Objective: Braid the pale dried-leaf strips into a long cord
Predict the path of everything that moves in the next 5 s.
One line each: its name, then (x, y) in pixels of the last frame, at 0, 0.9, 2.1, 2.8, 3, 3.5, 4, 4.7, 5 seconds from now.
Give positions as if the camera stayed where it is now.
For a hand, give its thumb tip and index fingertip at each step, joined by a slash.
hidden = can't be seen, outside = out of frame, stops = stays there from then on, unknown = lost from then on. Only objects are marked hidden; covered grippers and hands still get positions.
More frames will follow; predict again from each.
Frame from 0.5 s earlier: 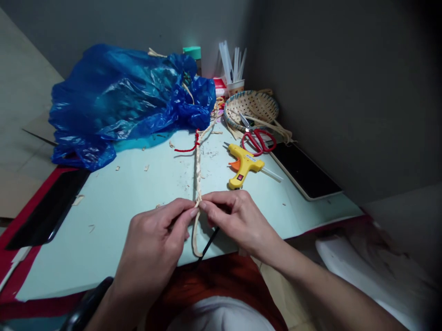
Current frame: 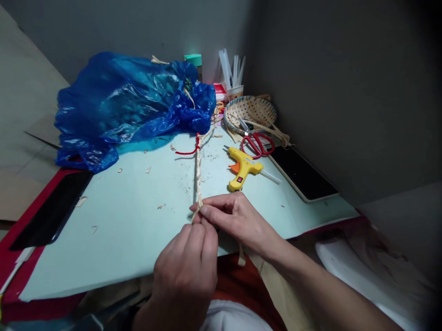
wide pale dried-leaf strip: (272, 131) (272, 131) (257, 122) (227, 149) (227, 164) (258, 134) stops
narrow pale dried-leaf strip: hidden hidden hidden hidden hidden hidden (271, 91) (245, 263) (241, 276)
left hand: (208, 239)/(217, 229) (209, 204)/(211, 200) (200, 200)/(196, 217) (201, 200)/(202, 201) (201, 203)/(203, 203) (202, 206)/(204, 208) (200, 205)/(205, 209) (199, 210)/(207, 204) (202, 210)/(207, 204)
right hand: (201, 209)/(195, 226) (212, 213)/(207, 220) (257, 125)/(259, 127) (223, 147)/(226, 153) (219, 157)/(220, 160) (262, 122)/(266, 117) (272, 113)/(273, 110) (210, 230)/(211, 238) (214, 252)/(210, 249)

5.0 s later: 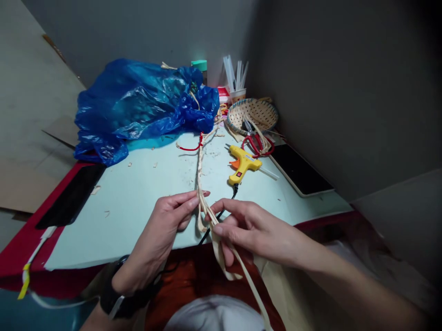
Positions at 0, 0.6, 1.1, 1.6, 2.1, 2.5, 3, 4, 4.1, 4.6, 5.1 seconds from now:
narrow pale dried-leaf strip: (235, 253) (217, 217) (220, 211) (225, 244) (239, 281) (228, 299) (235, 290) (248, 273) (246, 275) (246, 264) (249, 255)
left hand: (202, 198)/(208, 194) (204, 198)/(210, 194) (206, 198)/(211, 193) (205, 198)/(209, 193) (208, 201)/(210, 197) (205, 201)/(210, 201) (202, 203)/(204, 197) (206, 233)/(209, 216) (194, 217)/(197, 210) (208, 205)/(204, 205) (200, 200)/(196, 206)
right hand: (211, 228)/(208, 229) (225, 233)/(213, 213) (226, 245)/(211, 223) (220, 214)/(218, 214) (213, 226)/(212, 233) (207, 236)/(201, 234) (195, 199)/(195, 212) (197, 201)/(188, 208) (197, 200)/(190, 215) (199, 199)/(197, 216) (199, 206)/(199, 205)

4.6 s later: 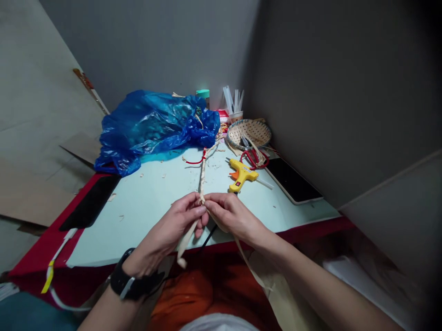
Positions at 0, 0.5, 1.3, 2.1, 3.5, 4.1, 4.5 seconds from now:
braided dried-leaf cord: (202, 177) (201, 178) (204, 181) (202, 180) (210, 182) stops
narrow pale dried-leaf strip: (244, 257) (247, 251) (272, 250) (204, 261) (196, 250) (178, 255) (170, 257)
left hand: (211, 207)/(208, 208) (205, 203)/(201, 210) (210, 208)/(209, 208) (211, 212)/(206, 204) (208, 226)/(207, 223) (195, 221)/(193, 219) (189, 215)/(184, 213)
right hand: (204, 202)/(202, 218) (204, 209)/(204, 208) (213, 224)/(205, 217) (199, 203)/(209, 217) (210, 204)/(209, 218) stops

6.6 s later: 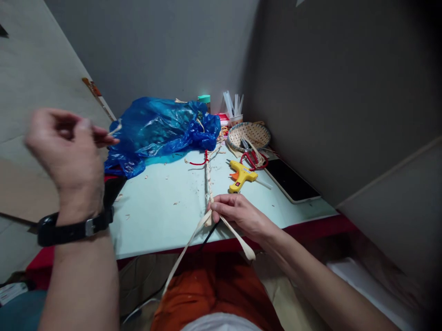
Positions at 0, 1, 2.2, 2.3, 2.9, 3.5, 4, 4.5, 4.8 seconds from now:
narrow pale dried-leaf strip: (184, 252) (194, 255) (182, 259) (184, 261) (189, 260) hidden hidden (197, 245) (191, 246)
left hand: (86, 125)/(79, 120) (219, 204)/(217, 200) (218, 210)/(213, 219) (218, 210)/(213, 220) (214, 209)/(210, 218) (214, 210)/(216, 222) (210, 226)/(216, 231) (201, 208)/(201, 206) (217, 208)/(218, 211)
right hand: (210, 204)/(214, 218) (214, 205)/(213, 216) (225, 212)/(232, 221) (222, 217)/(226, 225) (227, 205)/(222, 209) (212, 208)/(213, 220) (210, 208)/(205, 218) (211, 207)/(207, 214) (212, 206)/(212, 222)

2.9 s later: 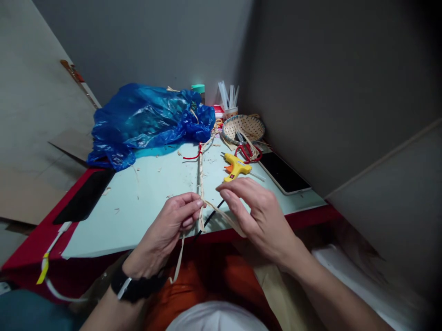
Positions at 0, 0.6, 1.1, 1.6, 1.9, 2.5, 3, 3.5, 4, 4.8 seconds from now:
braided dried-leaf cord: (201, 178) (202, 176) (198, 176) (202, 174) (201, 172) (204, 172) (203, 173) (197, 175) (199, 170) (197, 170)
wide pale dried-leaf strip: (249, 145) (249, 145) (249, 145) (249, 145) (249, 145) (249, 145) (249, 145) (248, 140) (247, 124) (204, 195)
narrow pale dried-leaf strip: (181, 253) hidden hidden (189, 238) (184, 239) (187, 246) (199, 237) (199, 239) (193, 242) (183, 248)
left hand: (207, 202)/(203, 210) (208, 202)/(209, 215) (203, 218)/(209, 223) (193, 200)/(194, 198) (210, 200)/(211, 203) (212, 201)/(209, 200) (216, 200)/(209, 207) (203, 199)/(196, 207) (204, 187)/(198, 191) (208, 195)/(208, 201)
right hand: (220, 196)/(215, 201) (205, 200)/(206, 212) (203, 200)/(198, 211) (204, 200)/(200, 207) (205, 198)/(205, 214) (210, 207)/(205, 201) (212, 204)/(206, 198) (246, 137)/(249, 140) (246, 130)/(248, 130) (209, 201)/(215, 205)

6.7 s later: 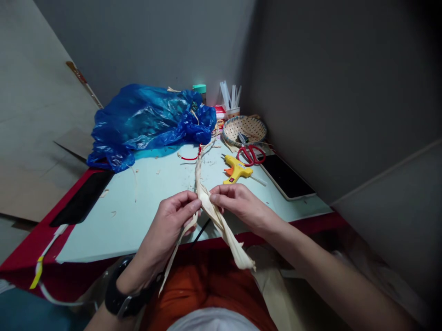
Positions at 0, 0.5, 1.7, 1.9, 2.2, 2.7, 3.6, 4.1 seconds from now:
wide pale dried-leaf strip: (217, 217) (220, 219) (219, 218) (214, 213) (211, 212) (209, 212) stops
narrow pale dried-leaf strip: (173, 257) (177, 255) (168, 270) (170, 267) (186, 260) (186, 255) (183, 257) (178, 260)
left hand: (207, 201)/(204, 207) (205, 199)/(202, 205) (206, 202)/(202, 209) (207, 201)/(202, 210) (201, 199)/(197, 209) (197, 197)/(198, 209) (204, 199)/(201, 207) (207, 199)/(202, 206)
right hand: (209, 199)/(210, 206) (210, 198)/(210, 191) (208, 201)/(210, 204) (210, 199)/(213, 203) (206, 204)/(208, 207) (202, 208)/(209, 208) (207, 198)/(206, 198) (206, 199)/(208, 205)

